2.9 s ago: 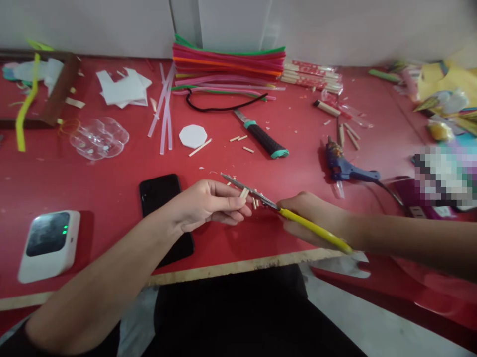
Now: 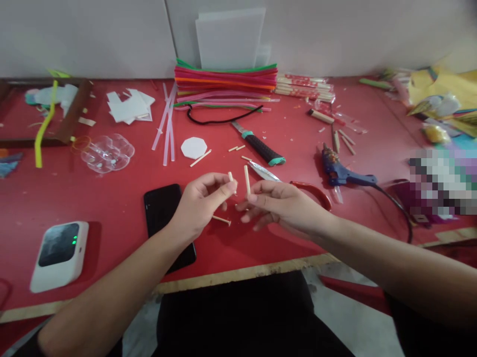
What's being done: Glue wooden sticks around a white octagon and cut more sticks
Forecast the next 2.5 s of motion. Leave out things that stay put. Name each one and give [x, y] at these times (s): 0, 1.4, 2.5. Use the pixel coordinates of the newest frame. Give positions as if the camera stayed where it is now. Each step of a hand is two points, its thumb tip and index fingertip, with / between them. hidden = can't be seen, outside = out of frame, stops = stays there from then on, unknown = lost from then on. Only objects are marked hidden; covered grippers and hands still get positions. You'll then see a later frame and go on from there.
pale wooden stick: [247, 180] [240, 183] [237, 180]
left hand: [237, 183]/[233, 184] [249, 198]/[241, 199] [244, 200]/[241, 195]
right hand: [246, 197]/[250, 201] [240, 210]/[228, 189] [236, 205]/[225, 192]

